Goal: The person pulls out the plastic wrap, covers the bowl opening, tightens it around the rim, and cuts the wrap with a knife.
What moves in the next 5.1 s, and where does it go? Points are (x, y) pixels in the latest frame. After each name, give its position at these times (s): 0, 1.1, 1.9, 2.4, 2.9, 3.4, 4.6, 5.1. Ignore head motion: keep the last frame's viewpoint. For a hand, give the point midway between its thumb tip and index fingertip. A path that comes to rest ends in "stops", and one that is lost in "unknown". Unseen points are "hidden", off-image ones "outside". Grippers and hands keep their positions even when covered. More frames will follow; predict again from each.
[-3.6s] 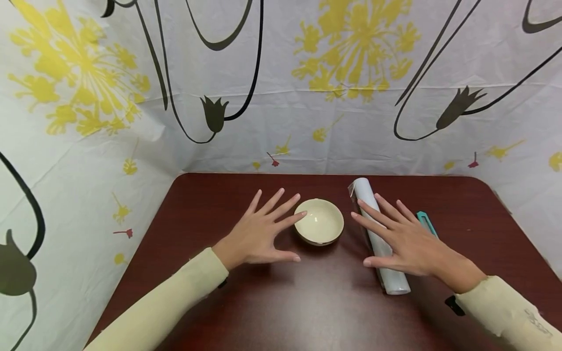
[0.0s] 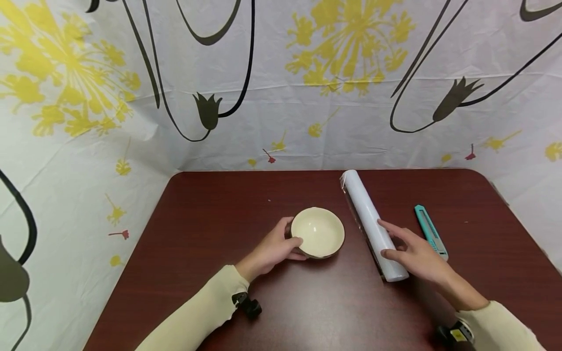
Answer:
cream ceramic bowl: (317, 233) (323, 251) (332, 258) (335, 258) (337, 257) (337, 256) stops
roll of plastic wrap: (373, 224) (355, 215) (337, 209) (333, 207) (329, 206) stops
left hand: (305, 230) (310, 247) (318, 252) (322, 253) (323, 254) (323, 253) (308, 232) (286, 208)
right hand: (385, 236) (376, 225) (366, 214) (362, 208) (358, 205) (356, 204) stops

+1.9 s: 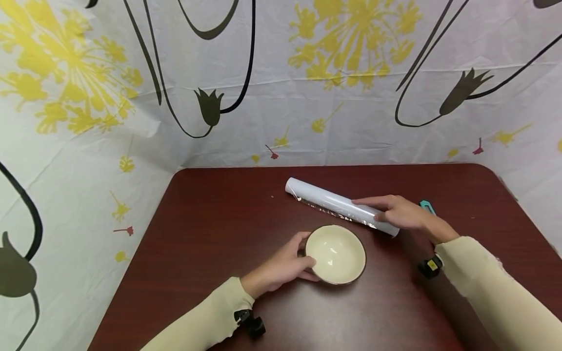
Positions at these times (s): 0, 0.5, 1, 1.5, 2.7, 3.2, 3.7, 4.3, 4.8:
roll of plastic wrap: (341, 206) (336, 203) (332, 202) (330, 202) stops
left hand: (321, 249) (325, 250) (326, 251) (327, 250) (311, 229) (289, 204) (290, 201) (288, 196) (287, 191)
right hand: (370, 210) (366, 204) (362, 202) (359, 200) (356, 196) (358, 197) (357, 196) (358, 205) (368, 205)

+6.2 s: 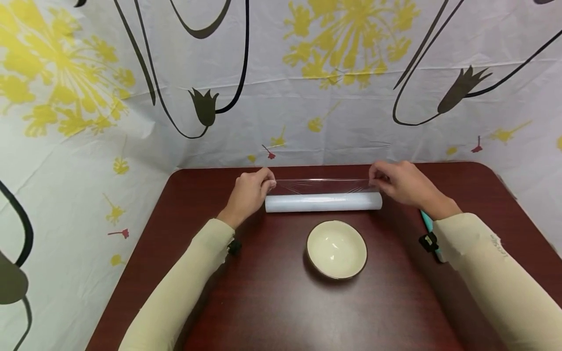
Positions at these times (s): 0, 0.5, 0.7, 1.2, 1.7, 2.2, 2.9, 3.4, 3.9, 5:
roll of plastic wrap: (324, 202) (323, 201) (323, 201) (323, 198) (324, 201) (325, 198) (326, 203) (327, 209) (328, 212) (327, 218)
left hand: (280, 182) (278, 173) (278, 170) (276, 159) (277, 150) (277, 138) (276, 130) (274, 144) (270, 173) (270, 242)
right hand: (377, 182) (379, 175) (381, 170) (383, 160) (388, 150) (392, 137) (401, 128) (413, 141) (427, 171) (445, 245)

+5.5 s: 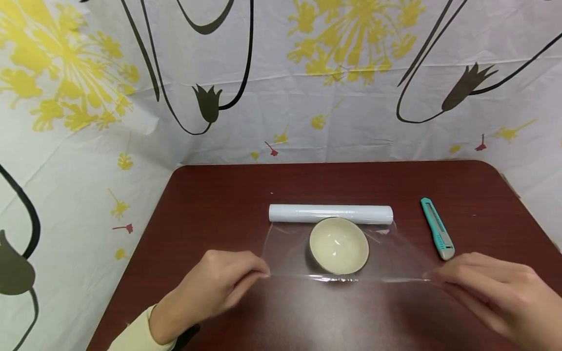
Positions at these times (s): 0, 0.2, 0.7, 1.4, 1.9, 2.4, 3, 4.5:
left hand: (272, 275) (275, 285) (275, 301) (282, 284) (287, 261) (295, 251) (329, 249) (322, 244)
right hand: (442, 285) (438, 300) (420, 313) (389, 288) (382, 271) (382, 255) (355, 250) (365, 250)

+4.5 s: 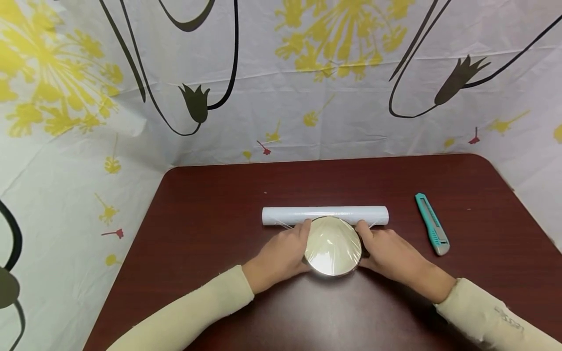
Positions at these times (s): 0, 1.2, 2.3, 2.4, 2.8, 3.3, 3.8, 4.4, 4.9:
left hand: (316, 244) (314, 236) (321, 243) (319, 242) (314, 239) (313, 229) (311, 220) (310, 221) (300, 228)
right hand: (359, 249) (362, 246) (345, 246) (347, 245) (350, 245) (353, 244) (356, 237) (357, 233) (364, 228)

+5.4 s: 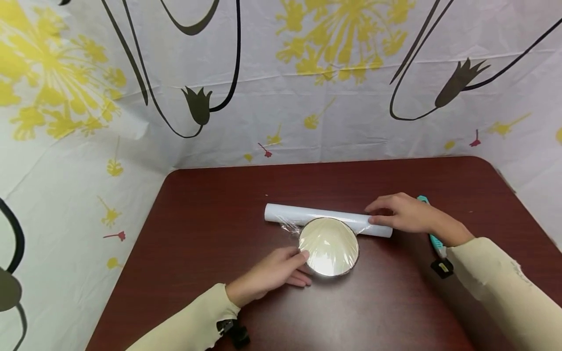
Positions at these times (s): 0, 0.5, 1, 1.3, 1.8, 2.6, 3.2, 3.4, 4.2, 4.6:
cream ceramic bowl: (328, 247) (328, 246) (326, 241) (321, 236) (318, 223) (313, 212) (311, 211) stops
roll of plastic wrap: (328, 217) (329, 217) (338, 209) (343, 208) (352, 207) (360, 209) (366, 211) (368, 211) (373, 213) (377, 214)
left hand: (315, 255) (316, 256) (311, 243) (305, 235) (302, 216) (298, 200) (295, 198) stops

